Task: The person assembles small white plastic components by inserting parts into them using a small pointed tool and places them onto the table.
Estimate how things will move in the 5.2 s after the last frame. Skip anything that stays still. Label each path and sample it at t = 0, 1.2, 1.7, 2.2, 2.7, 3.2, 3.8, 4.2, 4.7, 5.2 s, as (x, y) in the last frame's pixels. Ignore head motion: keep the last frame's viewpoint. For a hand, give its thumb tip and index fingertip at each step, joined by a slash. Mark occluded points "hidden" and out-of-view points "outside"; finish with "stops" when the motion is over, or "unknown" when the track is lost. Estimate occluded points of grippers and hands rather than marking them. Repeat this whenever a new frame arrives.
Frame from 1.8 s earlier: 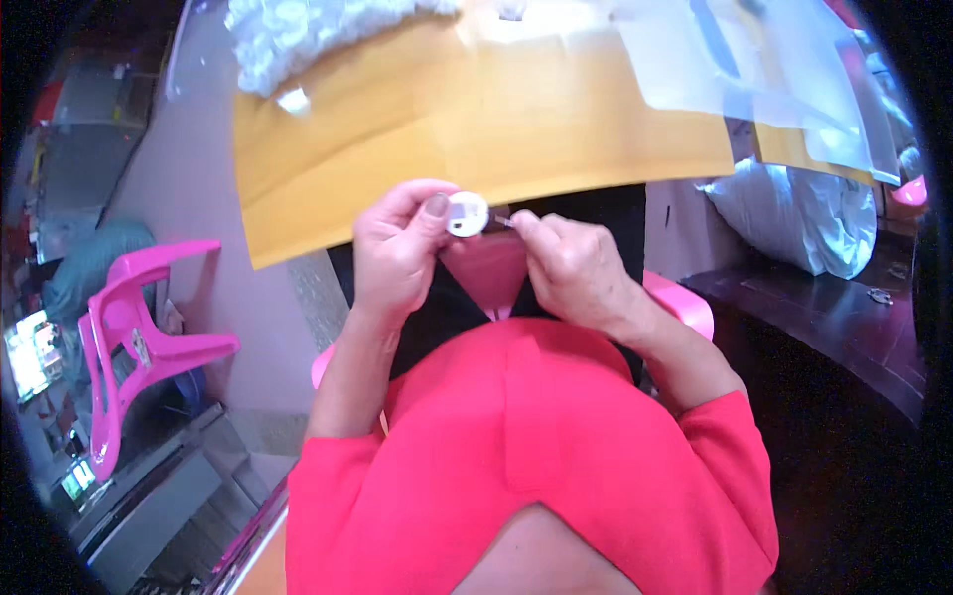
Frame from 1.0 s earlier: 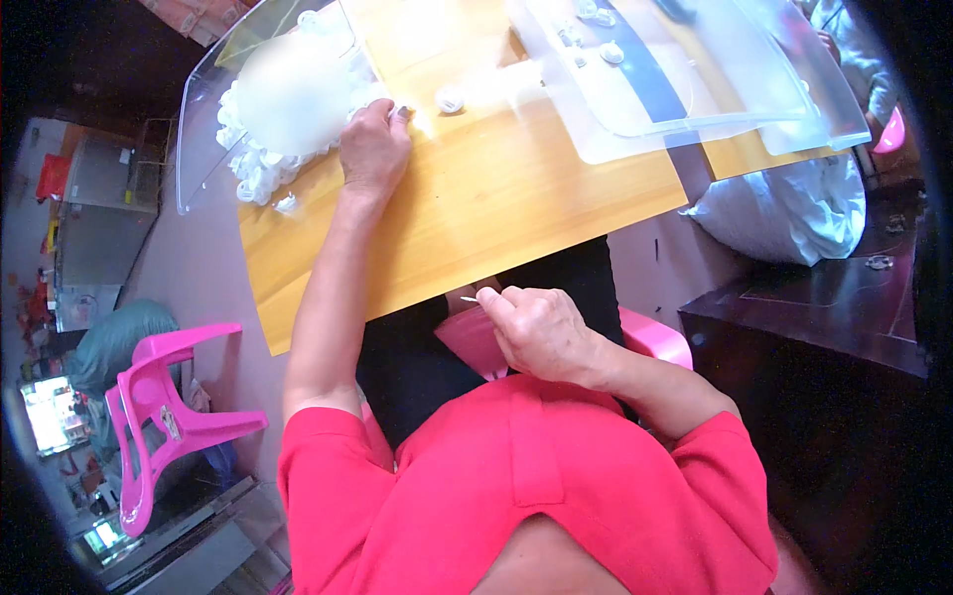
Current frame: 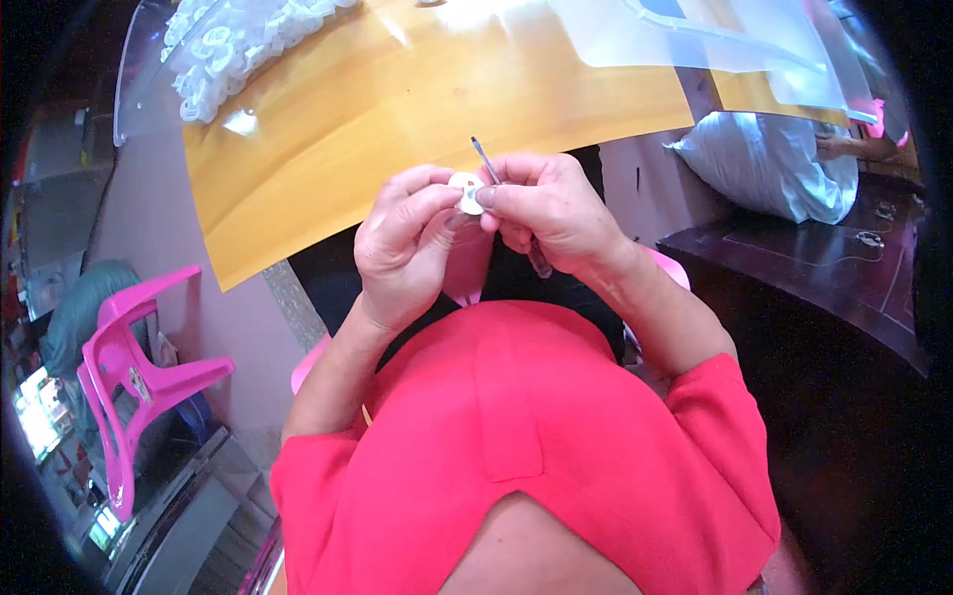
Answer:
small pointed metal tool: (499, 183) (445, 219) (448, 218) (443, 209) (443, 203) (445, 202) (450, 214) (447, 213) (452, 212) (460, 221)
round white plastic component: (466, 195) (415, 210) (420, 208) (422, 210) (421, 204) (425, 202) (434, 212) (432, 211) (439, 213) (446, 221)
left hand: (462, 217)/(460, 196) (406, 227)/(406, 186) (413, 225)/(412, 188) (412, 223)/(415, 189) (410, 213)/(412, 184) (415, 215)/(417, 186) (430, 229)/(427, 199) (422, 221)/(428, 195) (429, 226)/(431, 197) (439, 235)/(438, 202)
right hand: (479, 194)/(476, 209) (472, 241)/(441, 206) (474, 241)/(446, 208) (474, 235)/(445, 208) (490, 225)/(448, 187) (479, 241)/(455, 194) (476, 252)/(462, 205) (492, 235)/(469, 196) (491, 242)/(476, 198) (496, 247)/(484, 232)

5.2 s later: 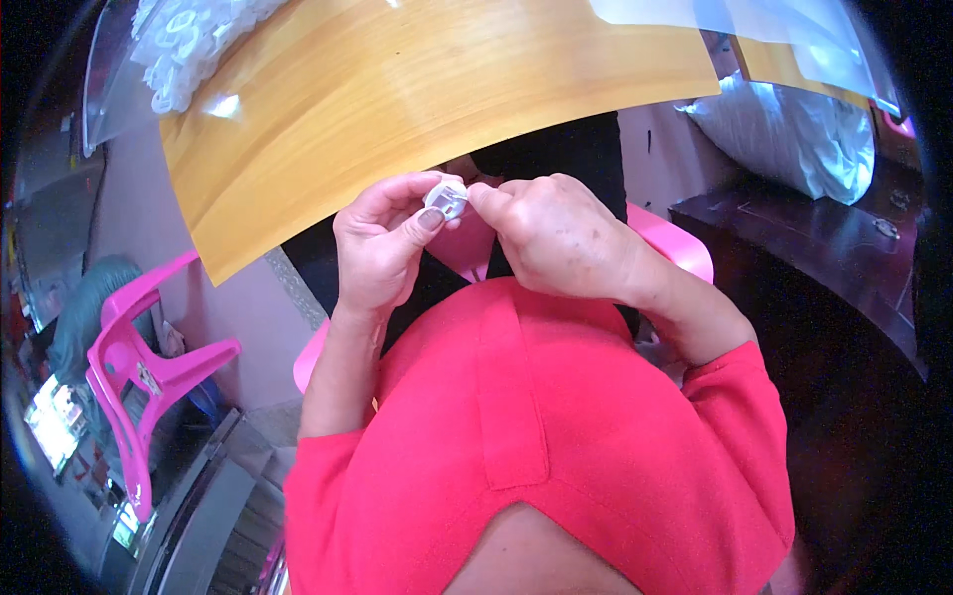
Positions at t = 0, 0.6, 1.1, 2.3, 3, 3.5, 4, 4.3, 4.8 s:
small pointed metal tool: (463, 198) (449, 188) (445, 192) (474, 209) (464, 187) (461, 204) (462, 217) (462, 226) (465, 236)
round white plastic component: (447, 199) (423, 185) (424, 187) (459, 201) (444, 197) (446, 195) (451, 205) (455, 217) (460, 227)
left hand: (440, 216)/(437, 177) (428, 213)/(410, 165) (435, 213)/(415, 169) (466, 218)/(457, 184) (425, 210)/(435, 171) (428, 205)/(437, 173) (438, 206)/(445, 180) (443, 211)/(452, 193) (449, 217)/(457, 204)
right hand: (506, 227)/(491, 209) (483, 212)/(448, 194) (477, 227)/(456, 199) (514, 230)/(506, 212) (510, 213)/(489, 192) (508, 227)/(484, 188) (496, 240)/(496, 209) (485, 250)/(506, 235) (490, 261)/(502, 244)

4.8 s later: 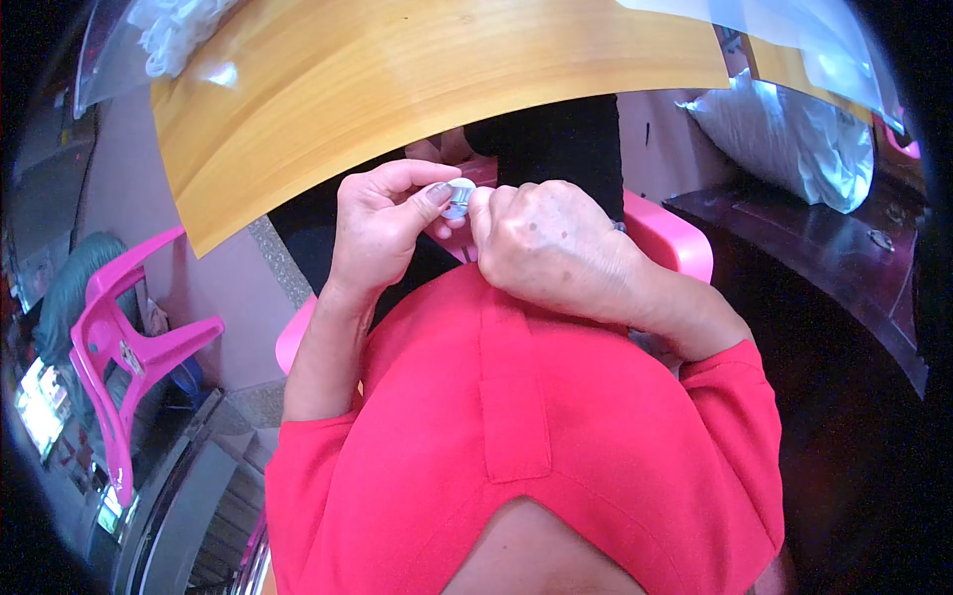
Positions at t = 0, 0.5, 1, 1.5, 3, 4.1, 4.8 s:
small pointed metal tool: (465, 207) (459, 205) (458, 147) (455, 161) (460, 172) (460, 126) (473, 113)
round white plastic component: (459, 198) (450, 194) (405, 168) (415, 167) (429, 185) hidden hidden
left hand: (448, 187)/(457, 174) (439, 185)/(450, 169) (361, 158)/(398, 135) (379, 163)/(405, 137) (399, 185)/(423, 154) unknown
right hand: (490, 235)/(503, 218) (491, 232)/(493, 207) (511, 178)/(478, 141) (508, 186)/(474, 149) (510, 202)/(486, 170) (493, 165)/(504, 158) (502, 148)/(494, 125)

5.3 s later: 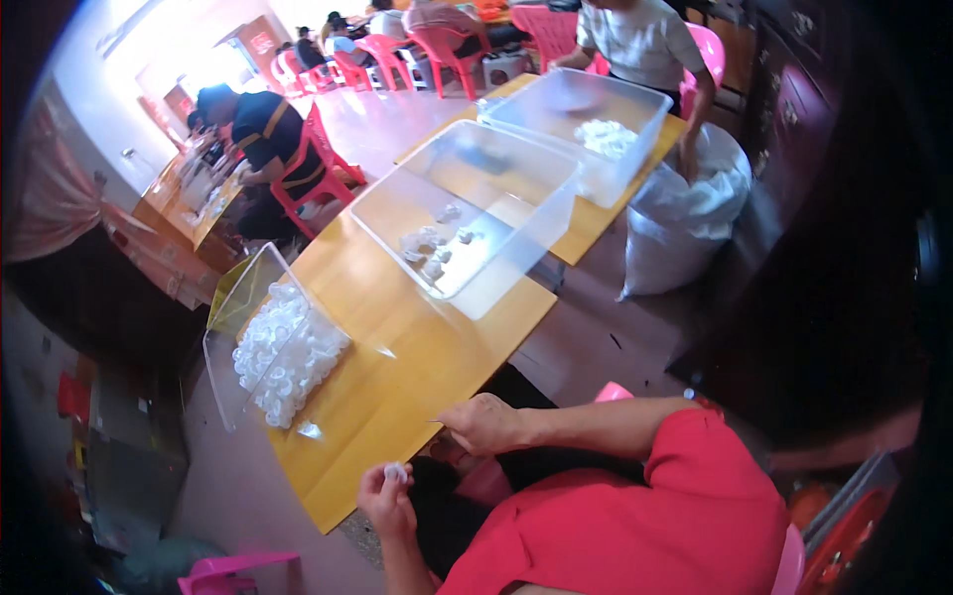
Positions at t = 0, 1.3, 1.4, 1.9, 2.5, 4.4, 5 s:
small pointed metal tool: (436, 421) (546, 365) (540, 367) (543, 376) (547, 385) (526, 297) (492, 339)
round white plastic component: (395, 473) (390, 533) (375, 533) (385, 541) hidden (298, 496) (277, 474)
light pink plastic armchair: (614, 394) (568, 407) (559, 402) (576, 400) hidden (541, 400) (541, 400)
left hand: (393, 471)/(389, 464) (390, 540)/(391, 539) (376, 536)/(376, 534) (385, 526)/(382, 524) (372, 502)/(369, 501) (295, 499)/(300, 502) (278, 476)/(280, 470)
right hand: (455, 429)/(442, 421) (566, 387)/(556, 369) (559, 383)/(550, 364) (571, 407)/(562, 393) (566, 396)/(563, 386) (518, 309)/(522, 313) (492, 345)/(505, 348)

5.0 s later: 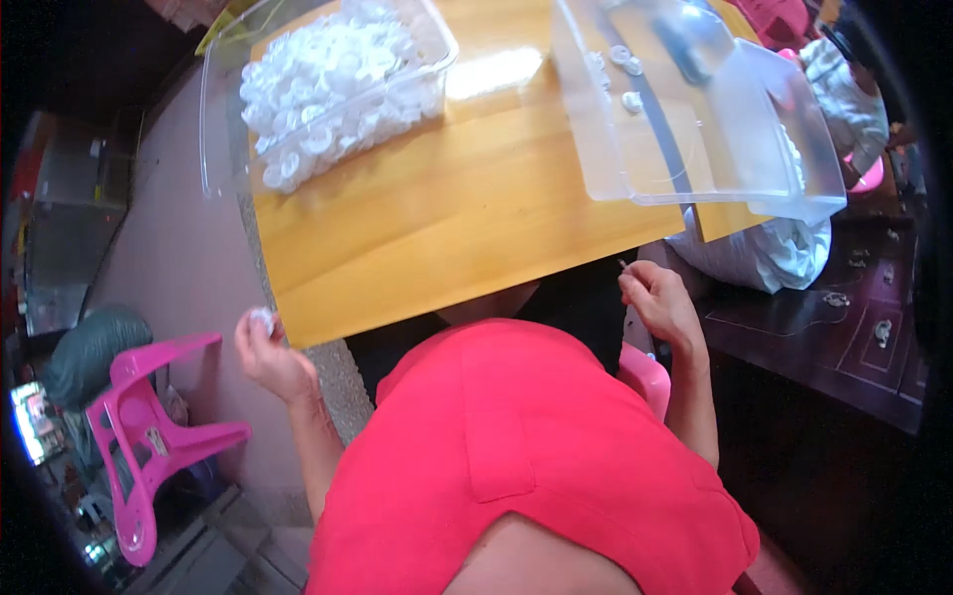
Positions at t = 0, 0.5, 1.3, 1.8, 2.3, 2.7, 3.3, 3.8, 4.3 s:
small pointed metal tool: (624, 266) (479, 239) (481, 190) (465, 198) (473, 202) (462, 216) (458, 228) (460, 227) (459, 217)
round white plastic component: (262, 320) (461, 255) (453, 224) (451, 228) (455, 219) (436, 212) (439, 219) stops
left hand: (260, 319)/(263, 309) (449, 248)/(459, 235) (444, 224)/(456, 210) (437, 222)/(450, 209) (438, 218)/(446, 203) (427, 222)/(430, 191) (432, 227)/(437, 202) (429, 227)/(438, 201) (438, 223)/(442, 199)
right hand: (625, 277)/(628, 283) (470, 264)/(465, 254) (470, 214)/(468, 198) (463, 217)/(457, 202) (469, 213)/(461, 200) (497, 234)/(468, 206) (487, 251)/(461, 219) (492, 249)/(464, 219) (484, 237)/(464, 215)

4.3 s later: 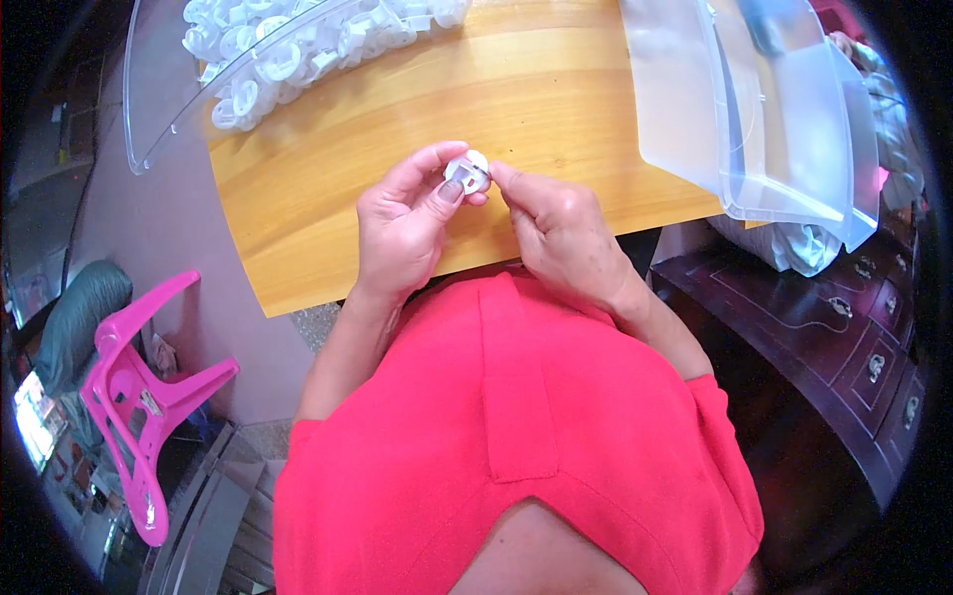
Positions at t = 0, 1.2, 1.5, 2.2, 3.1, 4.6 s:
small pointed metal tool: (487, 174) (486, 178) (484, 186) (494, 183) (488, 179) (484, 196)
left hand: (459, 184)/(466, 149) (457, 183)/(464, 152) (454, 190)/(463, 162) (464, 192)/(469, 159) (464, 186)/(461, 148) (456, 190)/(470, 168)
right hand: (518, 204)/(494, 172) (526, 218)/(505, 168) (528, 224)/(507, 174) (532, 222)/(516, 175) (519, 209)/(494, 181) (536, 227)/(516, 201)

